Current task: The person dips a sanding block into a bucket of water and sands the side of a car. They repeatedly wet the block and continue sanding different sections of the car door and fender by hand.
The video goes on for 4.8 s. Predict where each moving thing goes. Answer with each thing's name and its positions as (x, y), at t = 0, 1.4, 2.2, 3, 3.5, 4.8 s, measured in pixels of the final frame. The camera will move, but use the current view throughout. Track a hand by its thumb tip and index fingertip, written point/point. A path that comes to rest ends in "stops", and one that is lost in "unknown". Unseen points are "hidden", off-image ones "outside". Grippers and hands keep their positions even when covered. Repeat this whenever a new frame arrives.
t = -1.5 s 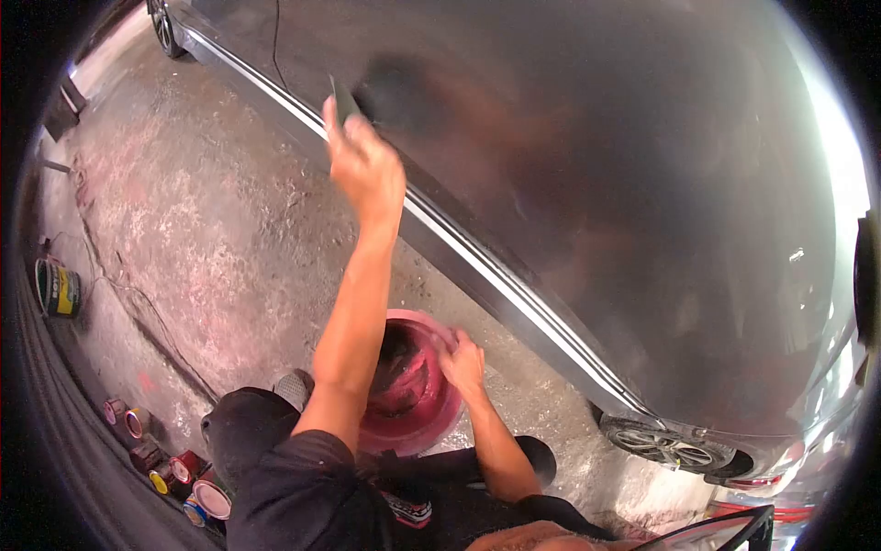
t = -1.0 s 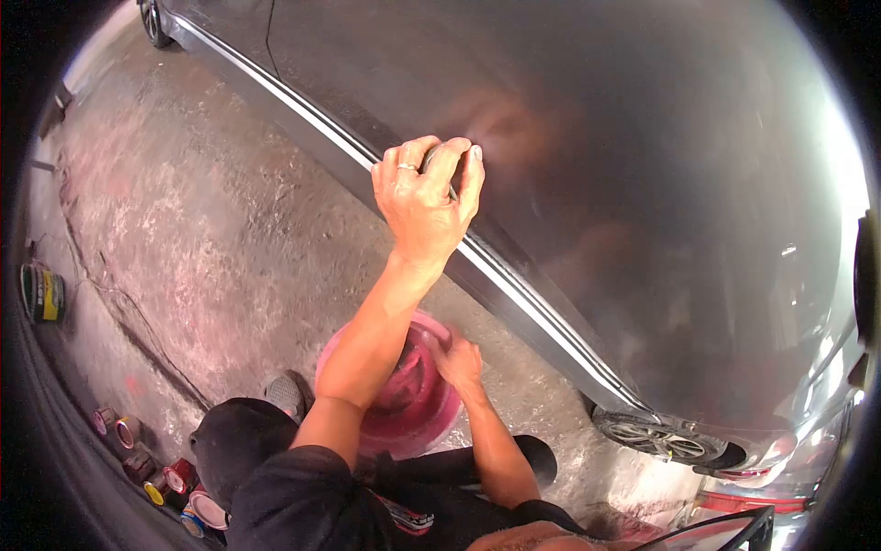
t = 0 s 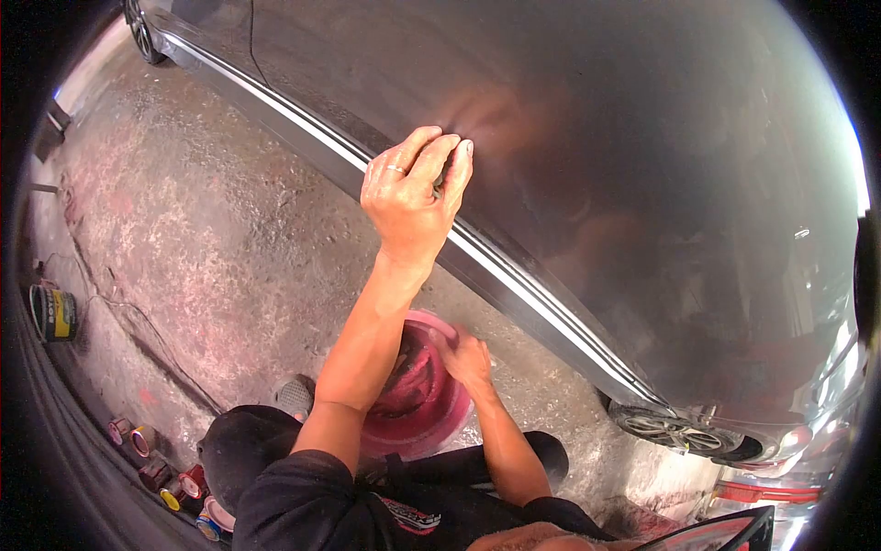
grey-green sandpaper sanding block: (439, 174) (443, 178) (402, 174) (402, 175) (400, 174) (380, 161)
left hand: (463, 146)/(453, 138) (462, 152)/(458, 140) (419, 143)/(409, 130) (421, 143)/(411, 129) (418, 142)/(410, 129) (393, 130)/(384, 120)

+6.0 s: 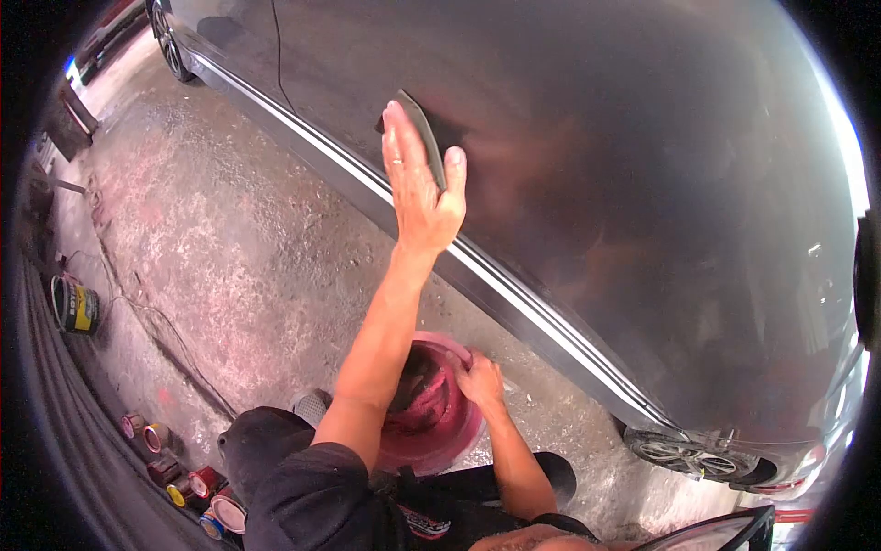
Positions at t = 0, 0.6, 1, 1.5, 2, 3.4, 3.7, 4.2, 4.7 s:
grey-green sandpaper sanding block: (418, 135) (494, 204) (528, 239) (454, 141) (591, 275) (529, 251) (507, 237) (519, 248) (526, 265)
left hand: (456, 146)/(403, 101) (537, 224)/(484, 180) (567, 266)/(527, 212) (508, 156)/(438, 117) (606, 306)/(605, 241) (563, 273)/(519, 231) (559, 290)/(521, 250) (554, 270)/(508, 227) (557, 286)/(520, 243)
right hand: (451, 354)/(466, 353) (446, 360)/(458, 344) (445, 352)/(453, 340) (448, 358)/(460, 343) (447, 359)/(447, 342) (464, 341)/(468, 334) (455, 354)/(464, 346) (462, 348)/(467, 336) (457, 342)/(465, 335)

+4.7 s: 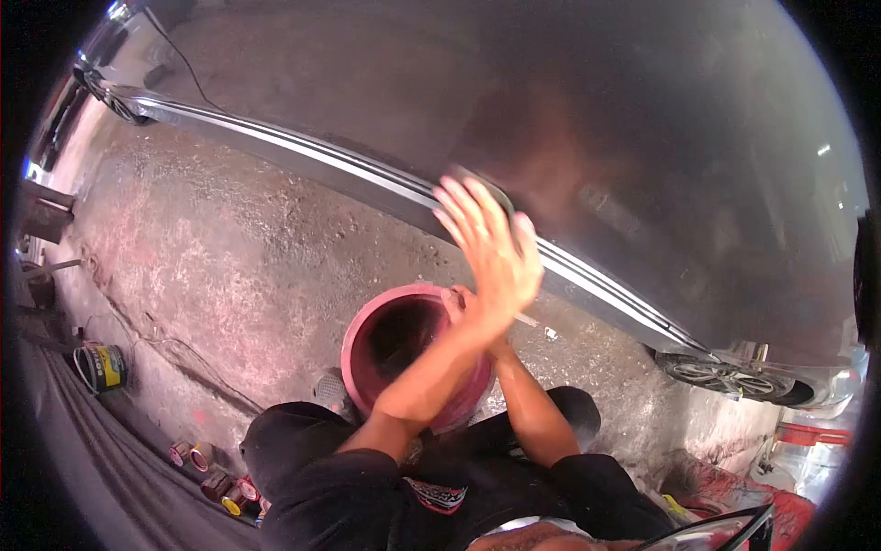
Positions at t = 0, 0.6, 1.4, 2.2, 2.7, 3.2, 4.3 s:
grey-green sandpaper sanding block: (482, 196) (447, 159) (447, 167) (399, 263) (424, 302) (442, 328) (635, 322)
pink plastic bucket: (416, 358) (417, 361) (428, 360) (441, 368) (441, 368) (429, 363) (420, 363)
left hand: (524, 212)/(468, 174) (490, 178)/(428, 141) (479, 182)/(429, 145) (398, 244)/(408, 241) (483, 260)/(464, 250) (461, 311)/(465, 293) (427, 308)/(438, 290)
right hand: (446, 292)/(457, 282) (445, 308)/(455, 290) (455, 298)/(460, 301) (433, 228)/(420, 225) (416, 324)/(411, 319) (442, 333)/(452, 329) (652, 285)/(670, 302)

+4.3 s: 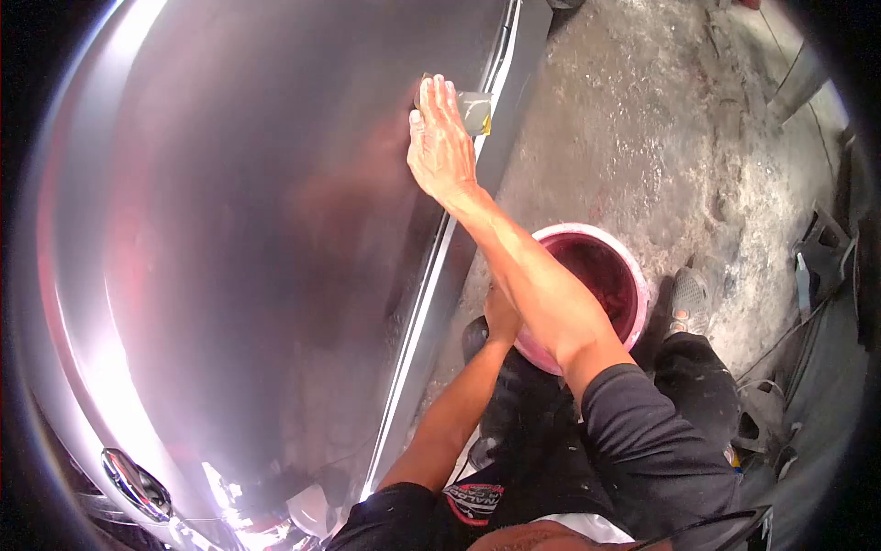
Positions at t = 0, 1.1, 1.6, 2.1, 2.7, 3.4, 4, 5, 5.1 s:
grey-green sandpaper sanding block: (465, 112) (445, 185) (455, 190) (460, 151) (463, 145) (419, 209) (424, 213) (421, 225) (403, 263)
left hand: (526, 288)/(513, 275) (522, 279)/(504, 269) (415, 353)/(421, 327) (439, 342)/(443, 316) (437, 345)/(443, 318) (441, 342)/(442, 319) stops
right hand: (415, 116)/(430, 81) (392, 180)/(407, 143) (401, 201)/(406, 160) (407, 148)/(424, 112) (410, 150)/(422, 113) (362, 243)/(364, 199) (368, 226)/(381, 181) (368, 243)/(373, 202) (360, 294)/(358, 254)

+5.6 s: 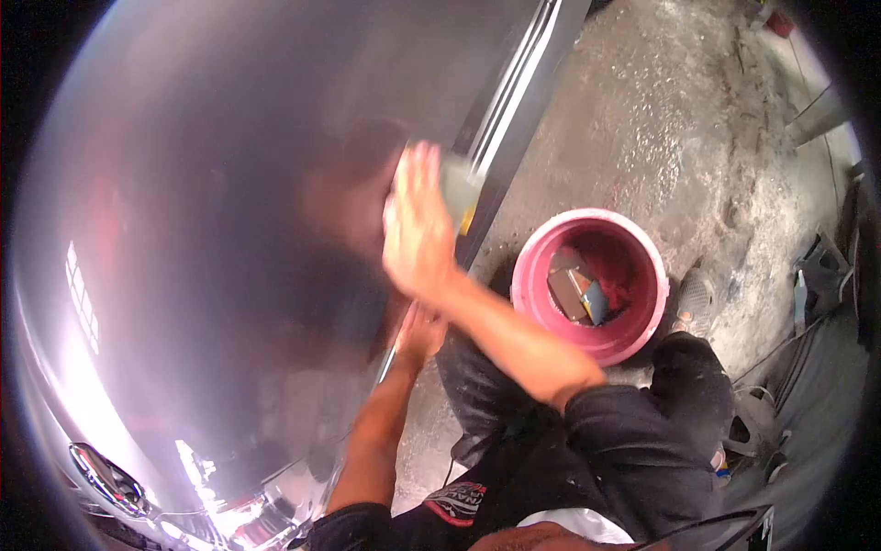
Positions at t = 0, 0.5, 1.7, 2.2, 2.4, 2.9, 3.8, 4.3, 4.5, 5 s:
grey-green sandpaper sanding block: (454, 190) (459, 180) (464, 211) (487, 188) (517, 114) (449, 240) (460, 218) (478, 185) (465, 213) (440, 272)
left hand: (445, 315)/(446, 291) (444, 320)/(443, 297) (444, 324)/(445, 303) (445, 317)/(447, 296) (444, 318)/(448, 298) (453, 307)/(434, 276) (446, 324)/(440, 295) (443, 319)/(444, 301) (444, 318)/(446, 301) (448, 314)/(441, 291)
right hand: (393, 196)/(407, 149) (395, 194)/(411, 144) (413, 201)/(434, 159) (429, 177)/(452, 136) (467, 77)/(489, 51) (405, 230)/(425, 189) (419, 209)/(437, 170) (423, 175)/(444, 135) (416, 209)/(437, 169) (395, 269)/(425, 236)

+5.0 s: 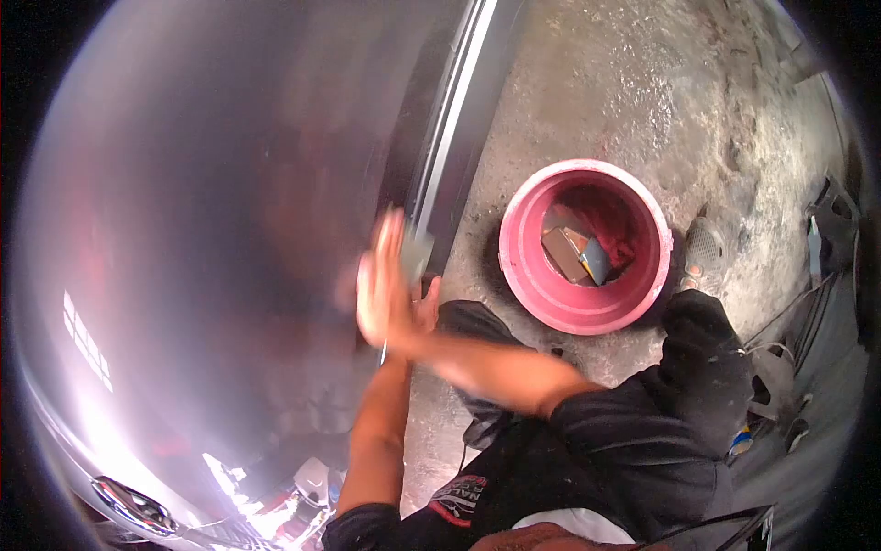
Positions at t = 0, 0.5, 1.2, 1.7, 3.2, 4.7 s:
grey-green sandpaper sanding block: (412, 251) (423, 258) (458, 136) (475, 163) (481, 123) (480, 124)
right hand: (364, 255)/(391, 215) (388, 263)/(405, 229) (419, 111)/(443, 89) (440, 156)/(458, 123) (435, 120)/(440, 116) (436, 119)/(440, 115)

